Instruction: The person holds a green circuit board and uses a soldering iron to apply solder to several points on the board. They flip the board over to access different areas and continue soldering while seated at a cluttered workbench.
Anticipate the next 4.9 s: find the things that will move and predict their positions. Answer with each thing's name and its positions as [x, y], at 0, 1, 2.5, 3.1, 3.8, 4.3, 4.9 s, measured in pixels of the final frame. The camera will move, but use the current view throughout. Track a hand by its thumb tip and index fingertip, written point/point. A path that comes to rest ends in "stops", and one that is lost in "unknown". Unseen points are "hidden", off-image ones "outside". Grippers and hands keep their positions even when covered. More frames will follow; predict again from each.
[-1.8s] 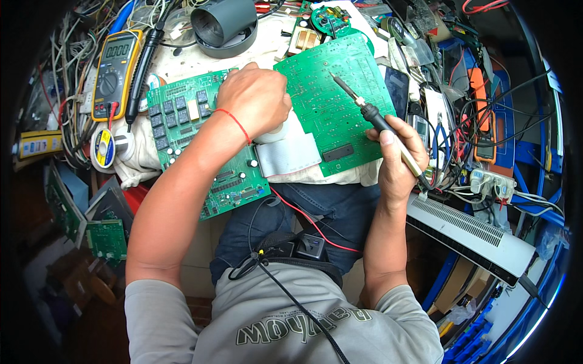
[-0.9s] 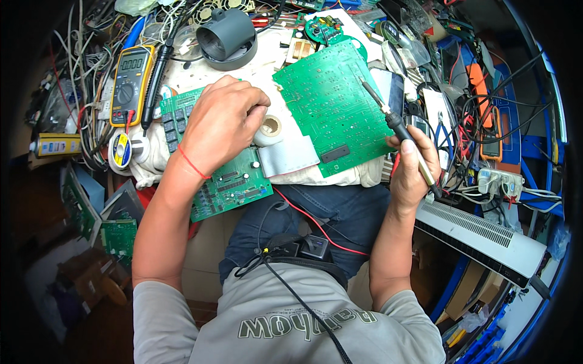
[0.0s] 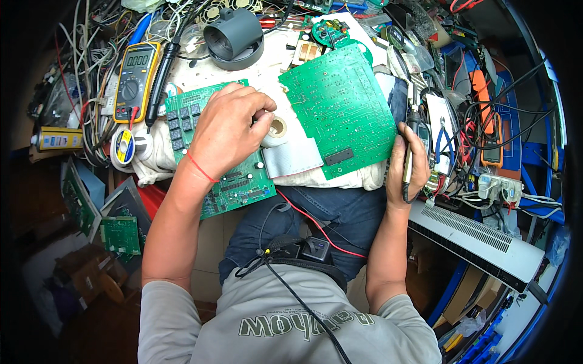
soldering iron: [413, 132] [412, 133] [426, 140] [415, 133] stops
left hand: [269, 115]/[268, 111] [270, 117]/[276, 111] [279, 108]/[280, 99] [276, 108]/[281, 100] [277, 108]/[281, 101] [278, 106]/[280, 94] [279, 107]/[281, 93]
right hand: [399, 137]/[406, 125] [396, 140]/[407, 127] [389, 169]/[429, 151] [391, 191]/[424, 145] unknown

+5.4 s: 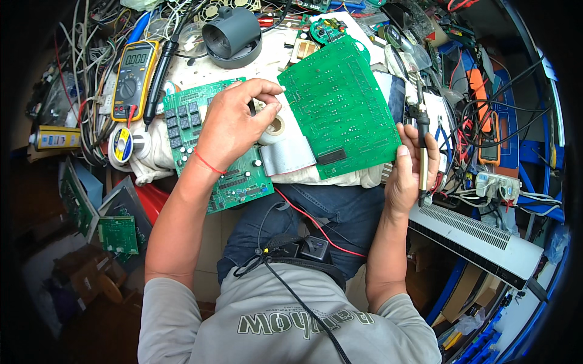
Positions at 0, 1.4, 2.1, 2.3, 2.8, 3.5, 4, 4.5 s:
soldering iron: [424, 135] [374, 118] [345, 126] [342, 126] [349, 122] [343, 121] stops
left hand: [274, 106]/[278, 89] [283, 95]/[285, 90] stops
right hand: [401, 149]/[424, 131] [375, 135]/[380, 112] [341, 137]/[347, 120] [338, 137]/[345, 121] [343, 129]/[351, 115] [338, 129]/[346, 114] stops

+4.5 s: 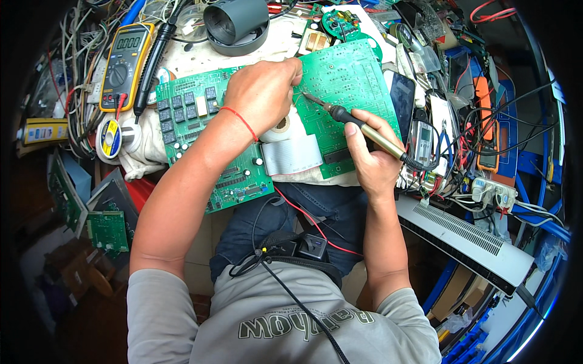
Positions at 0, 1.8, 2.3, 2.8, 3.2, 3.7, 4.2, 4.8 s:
soldering iron: [351, 119] [352, 120] [352, 120] [352, 120] [351, 119] [363, 121] [364, 121] [373, 123]
right hand: [345, 125]/[354, 112] [347, 125]/[354, 111] [347, 126]/[355, 111] [347, 126]/[355, 111] [348, 126]/[356, 112] [355, 127]/[364, 113] [358, 129]/[367, 114] [368, 130]/[377, 115]

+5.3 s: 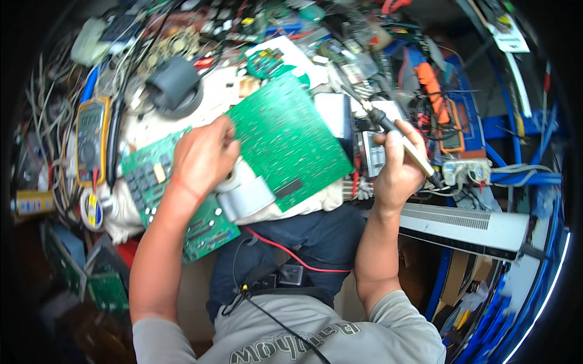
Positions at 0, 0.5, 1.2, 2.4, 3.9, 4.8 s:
soldering iron: [387, 126] [388, 30] [367, 28] hidden hidden hidden
green circuit board with buttons and digit display: [285, 141] [285, 141] [285, 141] [285, 139] [194, 183] [193, 183]
left hand: [233, 143]/[227, 136] [222, 148]/[216, 141] [190, 165]/[183, 160] [194, 211]/[188, 205] [153, 219]/[159, 192] [169, 223]/[166, 204]
right hand: [388, 130]/[395, 117] [391, 28]/[386, 30] [378, 26]/[366, 25] [344, 144]/[340, 137] [249, 207]/[259, 177] [244, 187]/[242, 162]

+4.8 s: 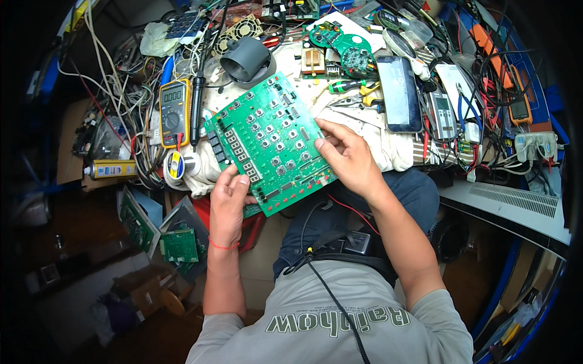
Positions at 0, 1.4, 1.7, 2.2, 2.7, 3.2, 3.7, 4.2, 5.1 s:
green circuit board with buttons and digit display: [271, 144] [286, 141] [286, 141] [286, 141] [282, 139] [282, 140] [294, 139] stops
left hand: [246, 175]/[245, 161] [276, 173]/[251, 145] [274, 173]/[249, 144] [275, 176]/[251, 148] [262, 182]/[243, 157] [263, 181]/[244, 155] [274, 178]/[253, 154] [272, 183]/[255, 159] [262, 186]/[245, 163]
right hand: [318, 144]/[316, 123] [334, 143]/[337, 130] [333, 144]/[335, 133] [334, 143]/[336, 129] [331, 149]/[333, 130] [331, 149]/[332, 131] [337, 143]/[340, 128] [340, 143]/[345, 129] [354, 147]/[358, 133]

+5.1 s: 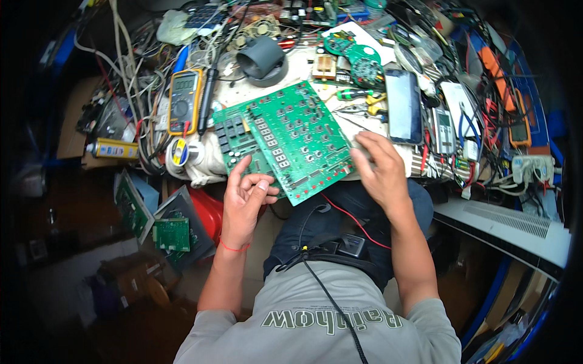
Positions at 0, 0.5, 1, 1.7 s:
left hand: [263, 181]/[249, 158] [165, 154]/[164, 144] [166, 92]/[170, 82] [169, 93]/[171, 83]
right hand: [356, 153]/[361, 140] [443, 199]/[430, 206] [434, 199]/[424, 207] [429, 201]/[422, 209]

